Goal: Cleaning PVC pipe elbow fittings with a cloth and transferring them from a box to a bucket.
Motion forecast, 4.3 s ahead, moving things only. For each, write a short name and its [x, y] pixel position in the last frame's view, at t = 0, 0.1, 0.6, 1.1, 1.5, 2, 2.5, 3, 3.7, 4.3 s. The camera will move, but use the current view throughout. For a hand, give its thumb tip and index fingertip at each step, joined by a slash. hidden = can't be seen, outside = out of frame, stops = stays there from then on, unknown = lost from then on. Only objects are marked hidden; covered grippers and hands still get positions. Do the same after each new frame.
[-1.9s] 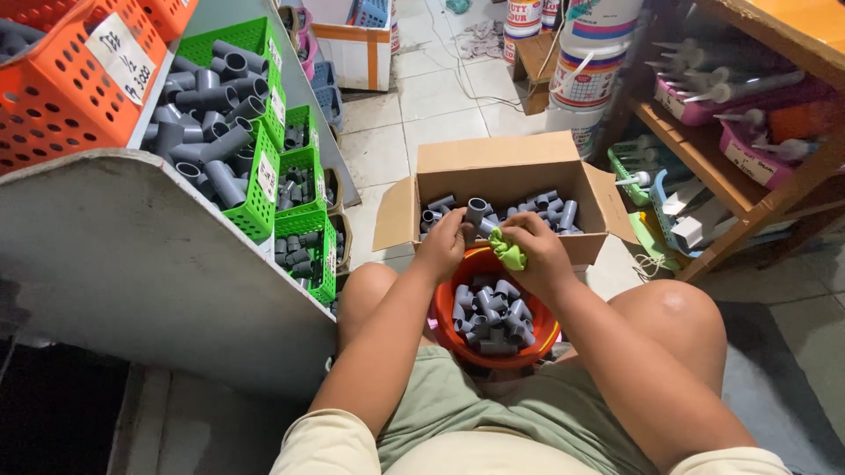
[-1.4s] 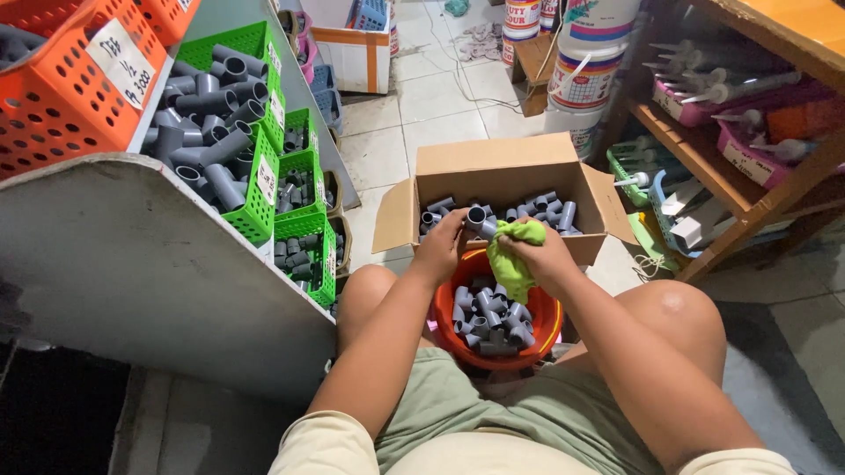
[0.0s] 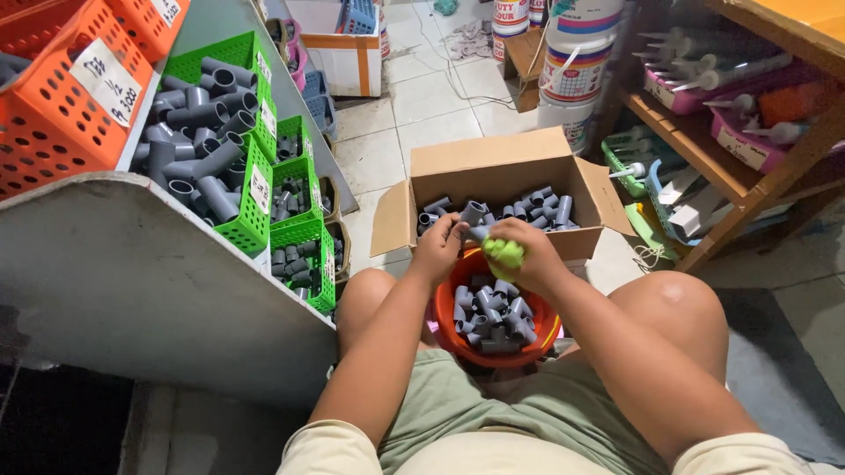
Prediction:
lime green cloth: [503, 252] [498, 261] [510, 258] [508, 236] [506, 255] [506, 254] [505, 246] [507, 243] [506, 235] [500, 245]
grey PVC tee fitting: [474, 223] [472, 234] [479, 231] [473, 220] [477, 233] [468, 238] [469, 228] [475, 222] [458, 211] [464, 218]
left hand: [465, 223]/[468, 227] [463, 221]/[468, 231] [471, 238]/[479, 218] [462, 236]/[471, 214] [474, 237]/[475, 223] [462, 223]/[465, 215] [482, 235]/[475, 219] [483, 240]/[465, 208] [462, 213]/[452, 213] [469, 226]/[458, 215]
right hand: [490, 259]/[489, 235] [492, 263]/[486, 245] [491, 250]/[492, 231] [494, 246]/[499, 218] [489, 264]/[490, 238] [486, 261]/[486, 238] [490, 245]/[492, 231] [490, 239]/[495, 225] [491, 240]/[500, 212] [480, 244]/[484, 226]

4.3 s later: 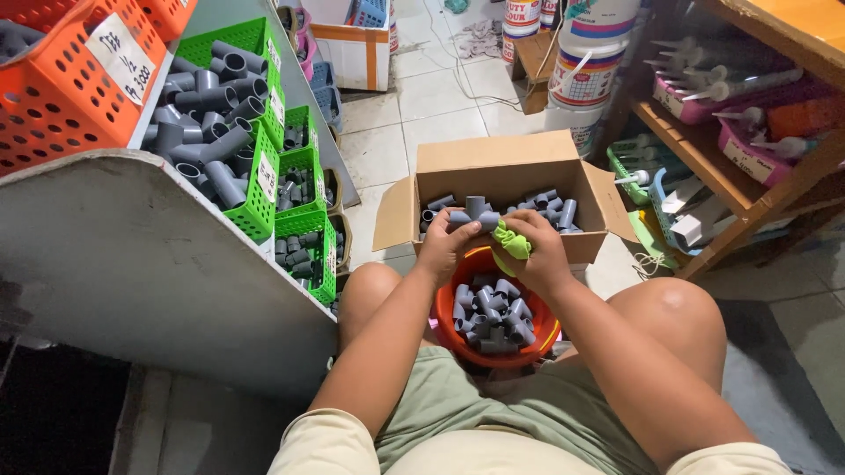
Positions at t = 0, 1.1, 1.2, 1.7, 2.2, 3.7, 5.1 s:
lime green cloth: [511, 244] [514, 254] [515, 252] [512, 254] [515, 248] [493, 245] [496, 242]
grey PVC tee fitting: [475, 215] [482, 229] [481, 236] [478, 221] [478, 245] [482, 214] [485, 248]
left hand: [480, 224]/[468, 212] [492, 233]/[481, 223] [485, 228]/[477, 234] [487, 233]/[475, 214] [484, 228]/[478, 249] [476, 218]/[482, 207] [486, 266]/[484, 212]
right hand: [491, 242]/[496, 224] [501, 242]/[504, 228] [496, 255]/[498, 237] [500, 236]/[498, 231] [514, 252]/[500, 242] [489, 255]/[491, 226] [504, 250]/[495, 235]

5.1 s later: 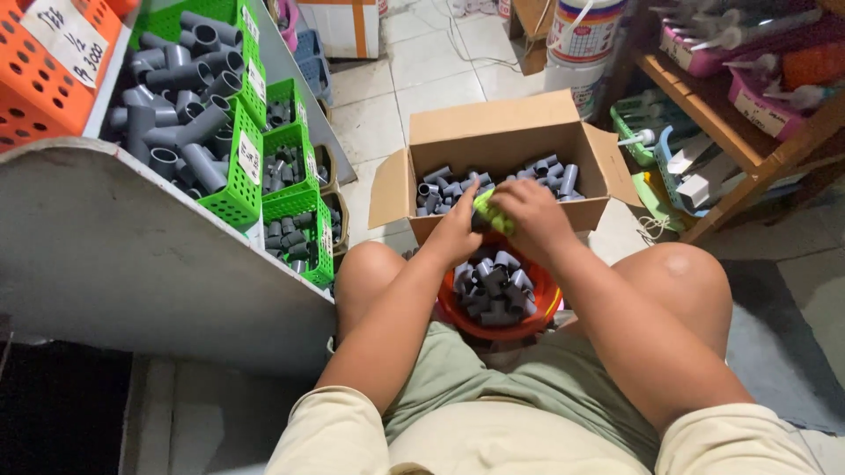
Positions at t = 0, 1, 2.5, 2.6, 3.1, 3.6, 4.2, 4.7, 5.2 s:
lime green cloth: [491, 211] [483, 208] [496, 204] [496, 208] [533, 174] [628, 146] [602, 111] [589, 104] [522, 136]
grey PVC tee fitting: [479, 218] [464, 200] [472, 199] [467, 202] [488, 224] [526, 258] hidden hidden hidden
grey PVC tee fitting: hidden hidden hidden hidden hidden hidden hidden [488, 178] [467, 173]
left hand: [481, 236]/[477, 180] [485, 210]/[483, 180] [486, 196]/[480, 185] [481, 193]/[472, 181] [495, 234]/[491, 221] [528, 275]/[525, 238] [495, 175]/[480, 170] [497, 191]/[486, 176] [466, 144]/[458, 150]
right hand: [499, 220]/[489, 204] [498, 220]/[483, 198] [485, 209]/[493, 188] [487, 207]/[488, 186] [536, 177]/[546, 158] [654, 124]/[656, 124] [619, 79]/[617, 85] [594, 86]/[602, 85] [505, 141]/[522, 119]

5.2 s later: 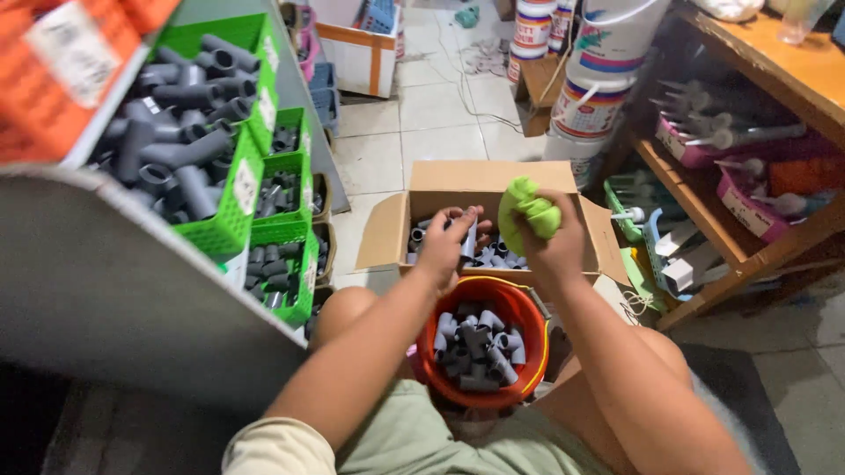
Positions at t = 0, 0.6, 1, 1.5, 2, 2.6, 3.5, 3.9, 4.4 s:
lime green cloth: [527, 211] [450, 286] [464, 276] [476, 267] [462, 267] [440, 300] [454, 281] [450, 286] [466, 266]
grey PVC tee fitting: [467, 237] [452, 242] [442, 245] [450, 248] [458, 253] [468, 257] hidden hidden hidden
left hand: [471, 210]/[462, 213] [428, 232]/[452, 244] [422, 233]/[446, 243] [436, 230]/[448, 236] [452, 236]/[472, 250] [454, 240]/[475, 251] [451, 235]/[475, 242] [439, 232]/[470, 241] [439, 233]/[478, 243]
right hand: [510, 214]/[529, 195] [453, 291]/[446, 273] [458, 279]/[460, 263] [477, 265]/[479, 252] [459, 282]/[458, 262] [440, 310]/[443, 290] [456, 295]/[453, 279] [452, 299]/[449, 287] [462, 284]/[461, 263]

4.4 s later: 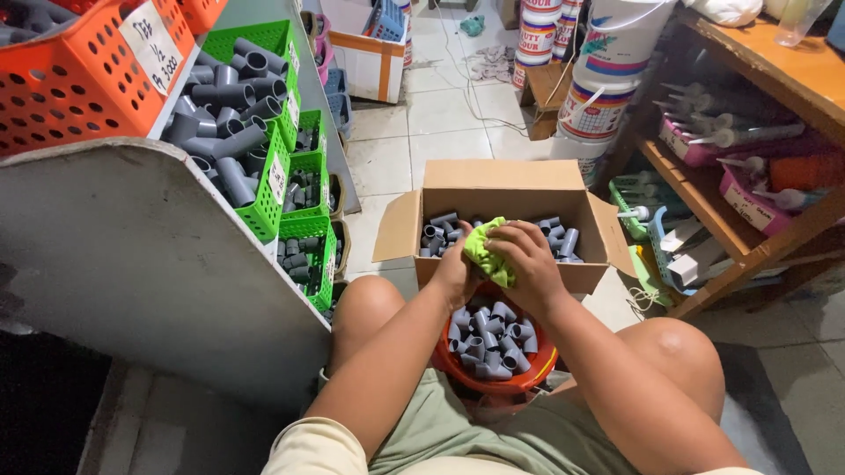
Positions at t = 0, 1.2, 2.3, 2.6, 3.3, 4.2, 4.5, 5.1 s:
lime green cloth: [486, 251] [495, 248] [480, 266] [473, 282] [500, 255] [482, 259] [493, 247] [468, 281]
grey PVC tee fitting: hidden [482, 265] [487, 230] [483, 235] [473, 240] [466, 247] stops
left hand: [459, 222]/[496, 231] [497, 253]/[503, 250] [479, 228]/[487, 236] [482, 227]/[482, 237] [459, 219]/[481, 239] [446, 227]/[485, 236] [454, 225]/[469, 232] [452, 228]/[459, 240]
right hand: [482, 269]/[482, 248] [488, 267]/[492, 245] [485, 283]/[479, 263] [484, 291]/[472, 271] [506, 268]/[497, 244] [488, 270]/[481, 250] [496, 261]/[491, 239] [471, 287]/[470, 268]

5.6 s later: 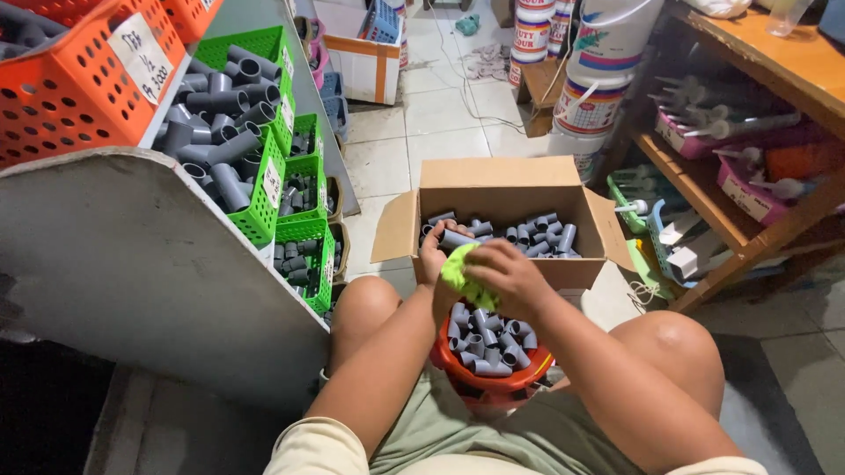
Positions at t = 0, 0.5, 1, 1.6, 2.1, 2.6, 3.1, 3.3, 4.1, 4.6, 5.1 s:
lime green cloth: [465, 274] [474, 259] [491, 249] [512, 254] [487, 252] [491, 254] [485, 264] [493, 247] [493, 252] [497, 249] [511, 234]
grey PVC tee fitting: [456, 241] [450, 239] [463, 244] [486, 239] [481, 223] [482, 225] [479, 231] [475, 255] [472, 251] [476, 252] [484, 246]
left hand: [440, 223]/[450, 233] [432, 216]/[452, 230] [471, 233]/[463, 228] [502, 247]/[484, 234] [467, 224]/[462, 208] [470, 226]/[470, 225] [471, 233]/[480, 225] [472, 236]/[484, 239] [475, 225]/[495, 235] [479, 226]/[494, 236] [485, 226]/[505, 240]
right hand: [465, 292]/[461, 272] [478, 272]/[476, 246] [486, 253]/[492, 237] [507, 238]/[503, 240] [492, 270]/[491, 239] [495, 264]/[493, 239] [493, 269]/[484, 249] [497, 262]/[496, 235] [492, 266]/[495, 242] [498, 267]/[498, 240] [509, 254]/[511, 224]

